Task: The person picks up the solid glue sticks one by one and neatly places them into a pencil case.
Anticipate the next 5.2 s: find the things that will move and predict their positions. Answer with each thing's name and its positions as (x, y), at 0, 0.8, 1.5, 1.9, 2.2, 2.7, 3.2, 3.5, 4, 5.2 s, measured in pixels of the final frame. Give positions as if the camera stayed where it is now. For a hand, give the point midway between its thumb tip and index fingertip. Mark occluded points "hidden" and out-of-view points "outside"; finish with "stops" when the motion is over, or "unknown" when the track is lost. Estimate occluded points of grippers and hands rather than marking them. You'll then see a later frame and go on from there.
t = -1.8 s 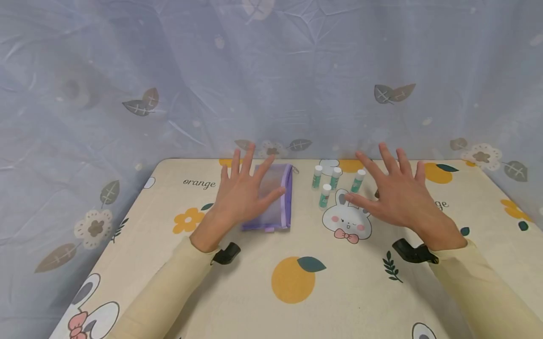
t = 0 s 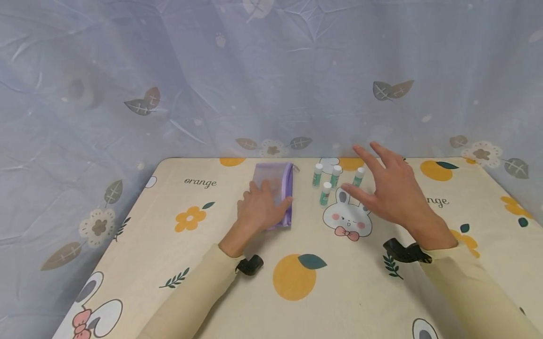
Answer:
green glue stick with white cap: (325, 193) (325, 193) (325, 193) (325, 193) (325, 193) (324, 193) (326, 193) (325, 194) (318, 189) (299, 185)
right hand: (349, 169) (343, 160) (331, 176) (328, 185) (324, 191) (322, 194) (323, 194) (323, 194) (316, 191) (298, 184)

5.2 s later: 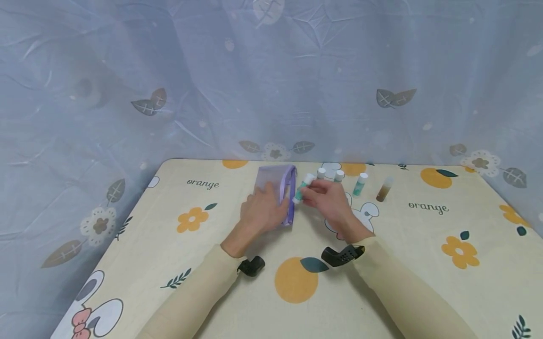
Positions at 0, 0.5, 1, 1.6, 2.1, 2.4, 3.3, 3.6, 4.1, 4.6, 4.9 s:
green glue stick with white cap: (303, 188) (299, 190) (293, 189) (287, 188) (286, 190) (285, 190) (284, 191) (284, 191) (264, 186) stops
right hand: (301, 187) (296, 189) (290, 191) (285, 191) (283, 191) (283, 191) (282, 193) (282, 193) (283, 193) (286, 189) (290, 186)

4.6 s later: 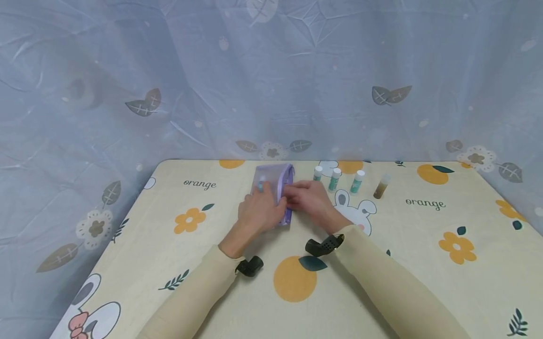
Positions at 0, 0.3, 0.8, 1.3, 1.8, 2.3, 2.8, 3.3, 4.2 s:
right hand: (283, 188) (288, 185) (290, 182) (296, 180) (309, 178) (324, 170) (342, 160) (367, 154) (387, 153)

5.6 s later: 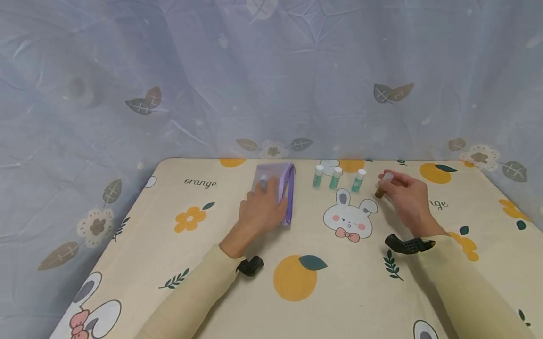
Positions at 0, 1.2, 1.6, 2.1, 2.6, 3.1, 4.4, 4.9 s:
brown stick with translucent cap: (384, 185) (383, 184) (384, 183) (386, 177) (387, 169) (387, 164) (378, 158) (371, 158)
right hand: (381, 175) (378, 180) (379, 178) (381, 171) (382, 162) (380, 157) (372, 153) (365, 152)

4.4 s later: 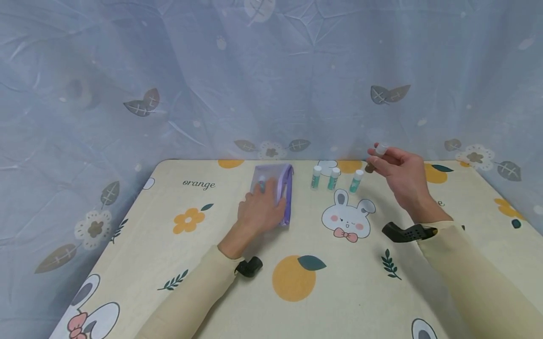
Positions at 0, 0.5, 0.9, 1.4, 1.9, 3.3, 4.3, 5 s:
brown stick with translucent cap: (375, 158) (368, 158) (361, 159) (353, 158) (344, 158) (317, 168) (308, 171) (301, 172)
right hand: (369, 154) (362, 153) (355, 154) (346, 153) (337, 154) (312, 164) (301, 168) (296, 167)

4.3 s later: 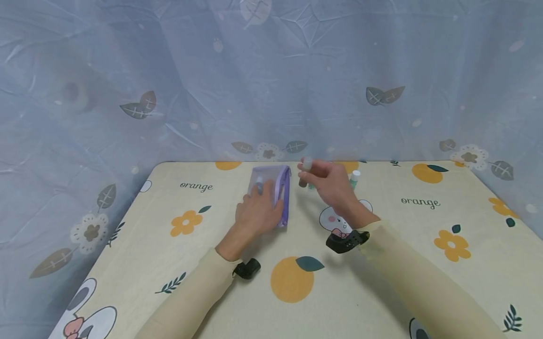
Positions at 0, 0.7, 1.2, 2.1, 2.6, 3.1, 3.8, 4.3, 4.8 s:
brown stick with translucent cap: (305, 172) (298, 173) (296, 179) (292, 190) (288, 193) (287, 193) (286, 192) (284, 192) hidden
right hand: (298, 169) (293, 168) (289, 177) (288, 191) (284, 193) (281, 193) stops

